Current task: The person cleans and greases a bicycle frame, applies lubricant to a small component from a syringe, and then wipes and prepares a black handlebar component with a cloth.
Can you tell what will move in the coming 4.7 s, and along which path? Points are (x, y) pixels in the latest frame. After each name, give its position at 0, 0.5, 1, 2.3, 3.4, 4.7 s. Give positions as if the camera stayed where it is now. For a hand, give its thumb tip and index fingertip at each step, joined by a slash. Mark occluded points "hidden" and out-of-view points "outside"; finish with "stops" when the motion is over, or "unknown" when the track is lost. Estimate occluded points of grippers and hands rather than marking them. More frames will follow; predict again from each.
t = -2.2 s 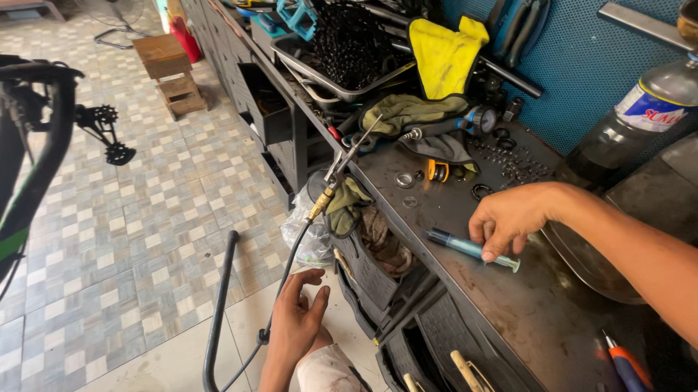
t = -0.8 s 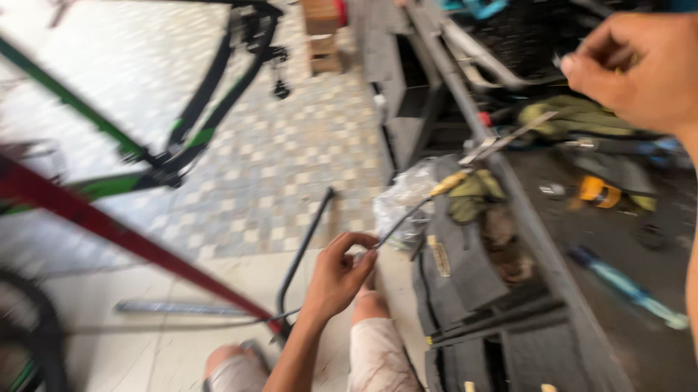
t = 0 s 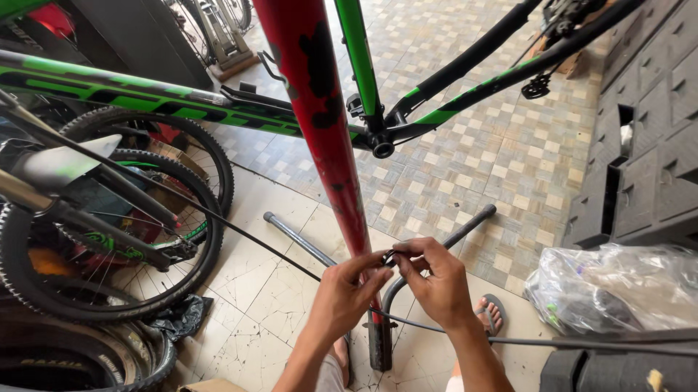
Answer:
black bearing cover ring: (389, 258) (397, 174) (397, 169) (379, 162) (375, 164) (376, 157)
left hand: (384, 274)/(383, 258) (381, 197)/(361, 180) (397, 178)/(376, 170) (378, 166)/(361, 161) (369, 174)/(345, 139) (309, 130)/(294, 113)
right hand: (400, 256)/(403, 245) (403, 179)/(410, 175) (402, 179)/(410, 175) (385, 164)/(390, 156) (383, 164)/(388, 159) (393, 194)/(379, 163)

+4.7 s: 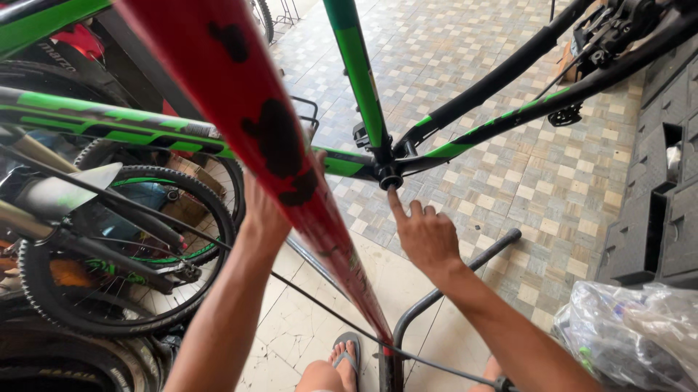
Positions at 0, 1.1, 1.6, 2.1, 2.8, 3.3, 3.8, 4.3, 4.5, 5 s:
black bearing cover ring: (390, 183) (389, 182) (389, 180) (393, 182) (392, 180) (388, 180) (394, 228) (394, 228) (394, 228) hidden
left hand: (316, 157)/(301, 138) (308, 147)/(302, 151) (311, 141)/(309, 131) (317, 145)/(313, 135) (316, 143)/(310, 144) (315, 145)/(304, 114) (375, 322)/(404, 317) outside unknown
right hand: (407, 222)/(393, 189) (396, 201)/(395, 188) (393, 200)/(390, 186) (393, 186)/(389, 183) (389, 181)/(388, 180) (378, 195)/(384, 179) outside unknown

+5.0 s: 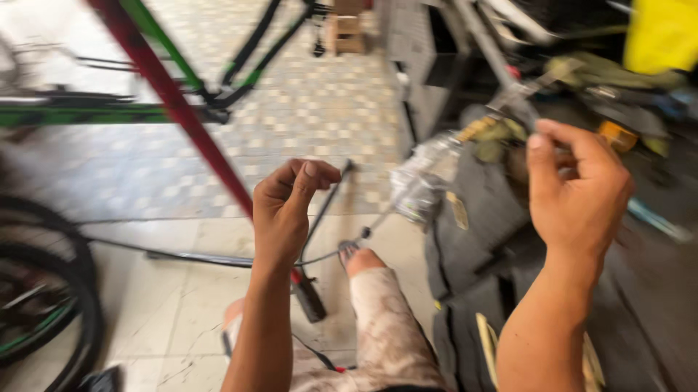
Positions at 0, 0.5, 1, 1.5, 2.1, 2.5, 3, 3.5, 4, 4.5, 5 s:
green and black bicycle frame: (196, 87) (196, 87) (163, 132) (148, 143) (170, 98) (168, 89) (140, 106) (125, 119) (105, 120) (98, 161) (109, 151)
red bike repair stand: (180, 109) (76, 79) (130, 158) (88, 157) outside outside outside outside outside outside outside
left hand: (313, 166)/(331, 173) (150, 92)/(71, 72) (134, 128)/(111, 132) (83, 139)/(90, 143) (28, 95)/(25, 108) outside outside outside outside outside outside
right hand: (535, 144)/(545, 130) outside (50, 23)/(40, 26) (10, 19)/outside outside outside outside outside outside outside outside/(27, 1)

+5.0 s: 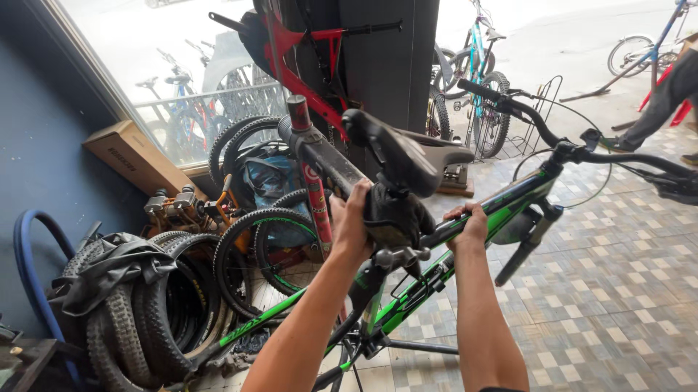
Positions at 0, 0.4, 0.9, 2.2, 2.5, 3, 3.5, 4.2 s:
green and black bicycle frame: (376, 310) (343, 313) (360, 297) (381, 280) (358, 295) (333, 312) (293, 316) (329, 342)
red bike repair stand: (318, 212) (333, 112) (353, 266) (358, 308) (384, 211) (353, 216) (356, 290) (356, 290)
left hand: (362, 178)/(355, 186) (338, 192)/(352, 192) (404, 184)/(416, 183) (322, 246)/(310, 234) (284, 273)/(263, 263) (245, 297)/(223, 291) (227, 277)/(208, 267) outside
right hand: (467, 201)/(467, 208) (496, 270)/(487, 277) (532, 324)/(517, 329) (536, 337)/(524, 340) (523, 328)/(514, 333) (513, 330)/(498, 327) unknown

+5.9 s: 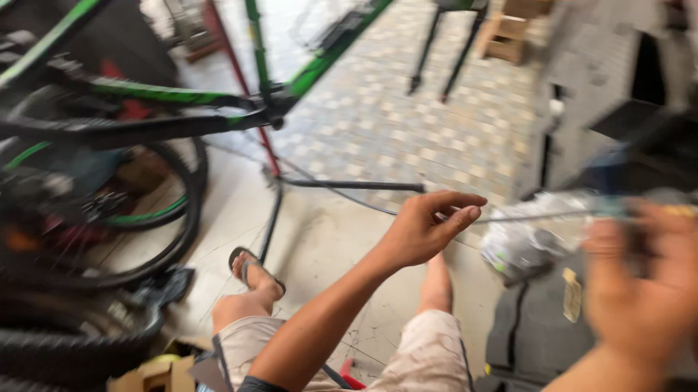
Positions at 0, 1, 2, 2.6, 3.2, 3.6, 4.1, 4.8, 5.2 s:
blue grease syringe: (611, 201) (290, 169) (291, 167) (294, 163) (293, 159) (285, 158) (284, 168) (291, 157) (289, 163)
left hand: (469, 210)/(477, 200) (280, 159)/(295, 161) (278, 158)/(296, 157) (286, 155)/(299, 157) (286, 151)/(298, 153) (277, 152)/(291, 152) (276, 160)/(289, 161) (283, 151)/(296, 152) (281, 156)/(294, 156)
right hand: (539, 220)/(555, 206) (292, 177)/(302, 174) (322, 160)/(302, 169) (305, 167)/(304, 168) (304, 164)/(301, 165) (298, 163)/(298, 168) (296, 170)/(295, 173) (302, 162)/(305, 166) (300, 166)/(304, 170)

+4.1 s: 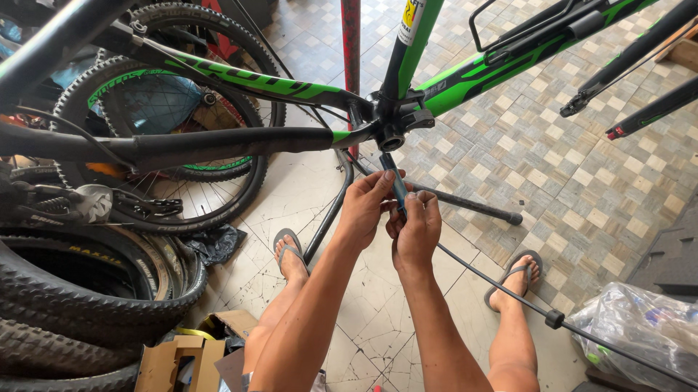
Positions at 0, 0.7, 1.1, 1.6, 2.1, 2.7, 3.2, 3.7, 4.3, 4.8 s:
blue grease syringe: (397, 186) (411, 177) (404, 180) (510, 232) hidden hidden hidden hidden hidden hidden
thin orange seal ring: hidden hidden hidden hidden outside outside outside (636, 384) (392, 174) (385, 154)
left hand: (389, 173)/(402, 175) (403, 165)/(416, 166) (396, 169)/(410, 169) (504, 223)/(520, 214) outside outside outside (647, 353)/(643, 361) (384, 178)/(380, 174) (377, 163)/(368, 161)
right hand: (411, 194)/(409, 197) (424, 187)/(426, 193) (418, 189)/(420, 194) (509, 261)/(529, 247) unknown

